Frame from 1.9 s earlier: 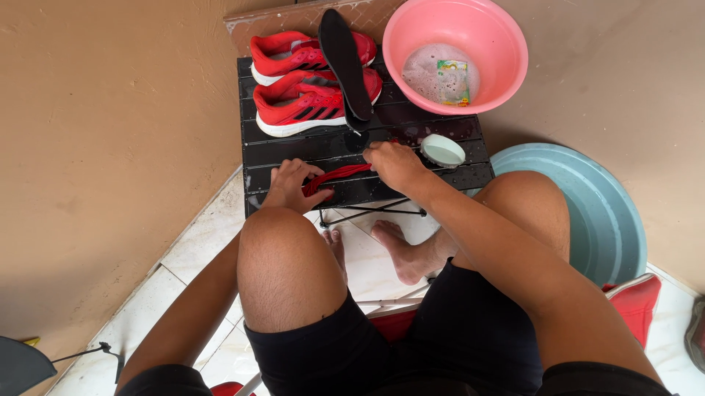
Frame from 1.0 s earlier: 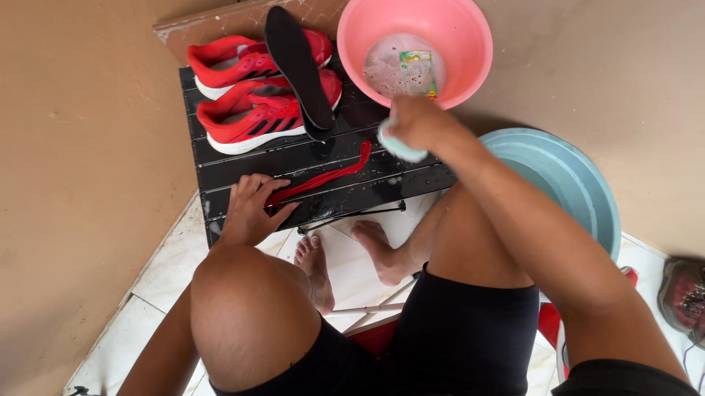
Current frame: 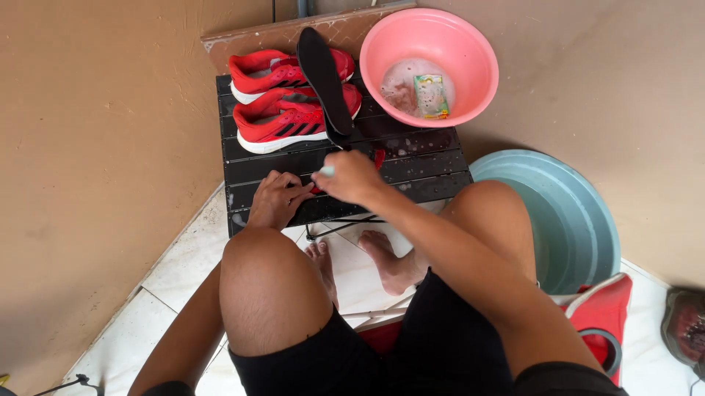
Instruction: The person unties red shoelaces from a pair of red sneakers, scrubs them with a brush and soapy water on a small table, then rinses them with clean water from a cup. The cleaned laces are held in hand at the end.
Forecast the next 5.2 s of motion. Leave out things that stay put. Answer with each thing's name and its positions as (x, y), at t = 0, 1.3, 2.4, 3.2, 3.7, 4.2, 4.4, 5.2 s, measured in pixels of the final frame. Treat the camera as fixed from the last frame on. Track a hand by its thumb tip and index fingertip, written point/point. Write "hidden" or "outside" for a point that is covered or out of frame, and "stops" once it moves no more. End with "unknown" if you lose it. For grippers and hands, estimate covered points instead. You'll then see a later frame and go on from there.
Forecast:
bundle of red shoelaces: (378, 160) (342, 180) (342, 180) (377, 170) (371, 167) (366, 172) (341, 180) (346, 177)
pale green scrub brush: (329, 173) (386, 155) (379, 150) (327, 173) (318, 177) (307, 181) (373, 159) (395, 117)
left hand: (311, 195)/(312, 186) (309, 196)/(309, 197) (307, 193)/(307, 194) (305, 196)/(305, 196) (305, 192)/(306, 192) (301, 194)/(298, 196) (307, 194)/(306, 194) (307, 193)/(307, 191)
right hand: (317, 176)/(326, 175) (379, 154)/(389, 157) (369, 149)/(383, 152) (315, 176)/(329, 172) (304, 183)/(319, 175) (293, 186)/(307, 181) (360, 163)/(373, 162) (384, 112)/(400, 115)

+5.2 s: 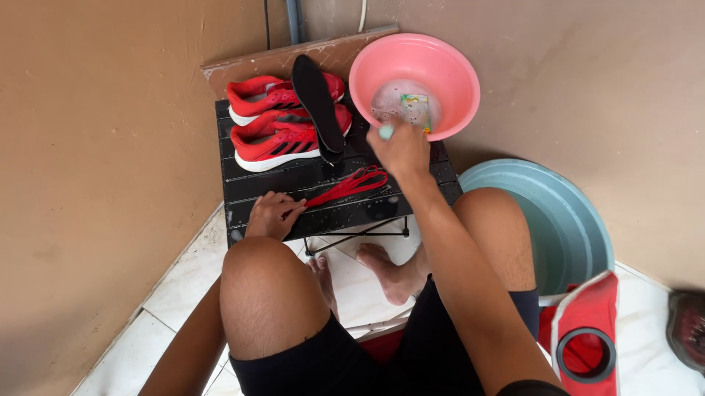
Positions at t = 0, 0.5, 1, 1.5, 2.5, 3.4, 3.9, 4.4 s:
bundle of red shoelaces: (344, 190) (334, 193) (325, 194) (330, 200) (332, 184) (340, 192) (331, 196) (342, 188)
pale green scrub brush: (387, 131) (403, 119) (416, 109) stops
left hand: (306, 206)/(306, 204) (298, 213)/(295, 204) (295, 209)/(291, 198) (299, 214)/(291, 209) (296, 191)/(294, 191) (289, 186)/(255, 195) (298, 200)/(299, 186) (310, 204)/(306, 183)
right hand: (376, 127)/(392, 129) (399, 105)/(401, 80) (358, 186)/(350, 170) (362, 193)/(362, 186) (364, 183)/(361, 169) (376, 161)/(403, 184) (364, 191)/(361, 186) (413, 110)/(414, 96)

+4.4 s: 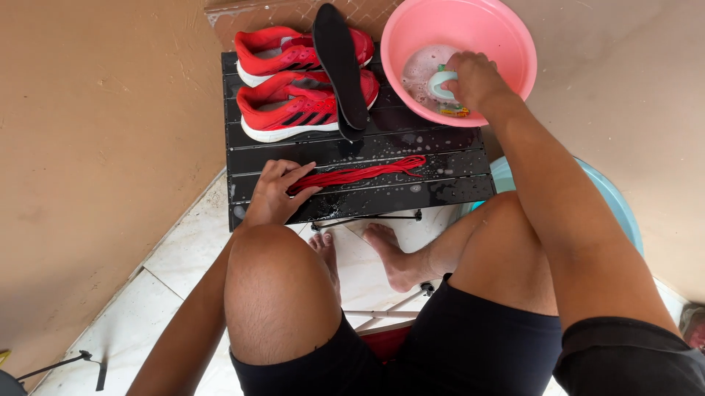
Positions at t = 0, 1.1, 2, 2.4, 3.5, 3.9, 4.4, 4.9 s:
bundle of red shoelaces: (355, 174) (388, 169) (344, 180) (371, 170) (360, 174) (386, 167) (379, 169) (353, 173)
pale green scrub brush: (444, 85) (333, 167) (371, 153) (436, 144) (424, 153) (336, 168) (322, 170) (398, 144)
left hand: (318, 188)/(315, 164) (318, 184)/(312, 185) (315, 184)/(310, 185) stops
right hand: (445, 86)/(448, 70) (319, 167)/(335, 169) (358, 154)/(376, 154) (420, 143)/(438, 146) (414, 151)/(429, 155) (324, 171)/(340, 171) (310, 167)/(330, 162) (385, 143)/(405, 143)

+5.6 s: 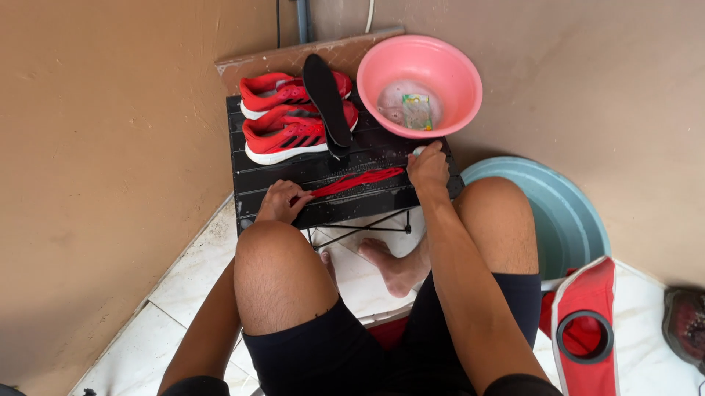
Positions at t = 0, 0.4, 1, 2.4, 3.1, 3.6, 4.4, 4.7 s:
bundle of red shoelaces: (352, 181) (337, 187) (331, 197) (334, 212) (352, 215) (328, 196) (343, 191) (352, 188)
pale green scrub brush: (421, 152) (431, 163) (431, 163) (431, 163) (431, 163) (431, 163) (431, 163) (423, 146)
left hand: (313, 196)/(308, 197) (312, 198)/(306, 199) (306, 198)/(306, 197) (290, 195)/(286, 190) (343, 227)/(344, 215) (303, 223)/(307, 221) (316, 200)/(319, 181) (315, 199)/(318, 189)
right hand: (411, 154)/(435, 149) (351, 182)/(349, 179) (343, 203)/(353, 196) (320, 193)/(304, 209) (316, 194)/(324, 191) (351, 191)/(350, 182) (372, 185)/(375, 174) (420, 172)/(413, 164)

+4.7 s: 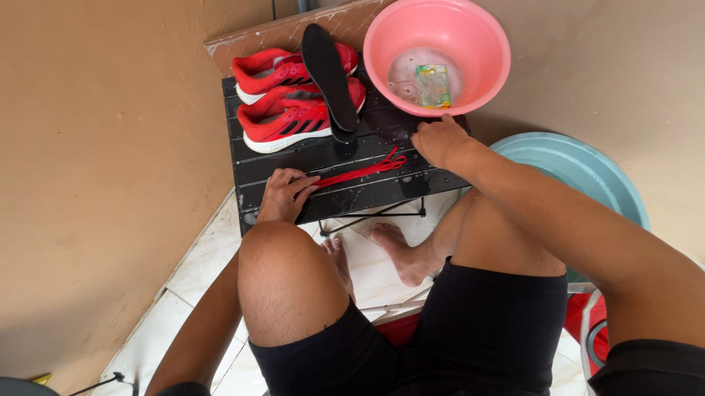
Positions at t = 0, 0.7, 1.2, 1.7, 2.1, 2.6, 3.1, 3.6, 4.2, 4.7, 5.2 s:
bundle of red shoelaces: (355, 174) (358, 175) (360, 177) (347, 177) (345, 179) (348, 177) (348, 177) (339, 176) (352, 178) (343, 178) (344, 176)
pale green scrub brush: (433, 127) (415, 88) (405, 79) (360, 114) (366, 160) (373, 155) (371, 156) (358, 158) (382, 154) (365, 154) (422, 99)
left hand: (316, 186)/(319, 176) (319, 193)/(325, 178) (321, 195)/(325, 177) (324, 191)/(320, 162) (324, 187)/(319, 187) (322, 186)/(316, 189) (322, 187)/(315, 188) (322, 184)/(316, 186) (321, 187)/(315, 190) (321, 186)/(313, 190) (316, 186)/(317, 180)
right hand: (430, 153)/(422, 144) (403, 70)/(411, 64) (401, 84)/(407, 75) (350, 113)/(363, 104) (360, 161)/(371, 160) (368, 156)/(378, 157) (366, 158)/(377, 160) (351, 159)/(363, 162) (379, 154)/(389, 160) (361, 152)/(372, 157) (412, 73)/(421, 73)

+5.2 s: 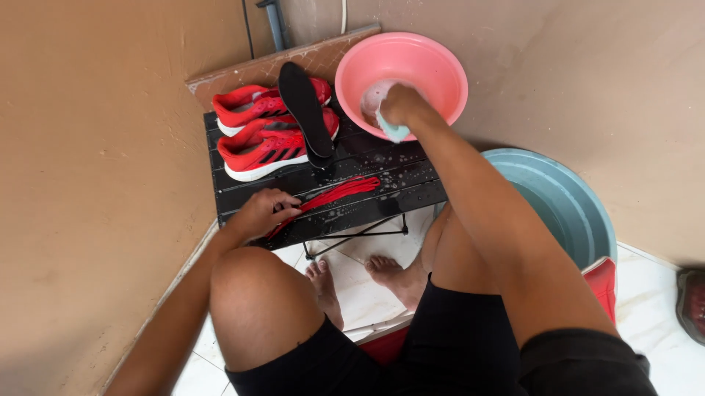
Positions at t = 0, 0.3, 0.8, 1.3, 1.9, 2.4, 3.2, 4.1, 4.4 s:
bundle of red shoelaces: (325, 199) (319, 204) (319, 204) (319, 204) (319, 204) (325, 196) (352, 173) (349, 150) (346, 151)
pale green scrub brush: (392, 125) (389, 111) (386, 97) (386, 97) (386, 97) (386, 97) (386, 97) hidden hidden
small blue plastic cup: (530, 254) (530, 254) (530, 254) (510, 247) (467, 258) (510, 174) (386, 121) (364, 99) (366, 94)
left hand: (298, 211)/(299, 205) (337, 192)/(336, 184) (463, 191)/(467, 181) (475, 207)/(471, 205) (497, 188)/(499, 185) (335, 204)/(324, 188) (353, 157)/(360, 157) (357, 142)/(369, 137) (352, 143)/(359, 120)
right hand: (381, 104)/(390, 103) (378, 89)/(392, 92) (512, 198)/(510, 197) (520, 253)/(514, 229) (470, 262)/(472, 257) (520, 185)/(512, 168) (403, 123)/(385, 100) (391, 99)/(374, 70) (390, 96)/(377, 65)

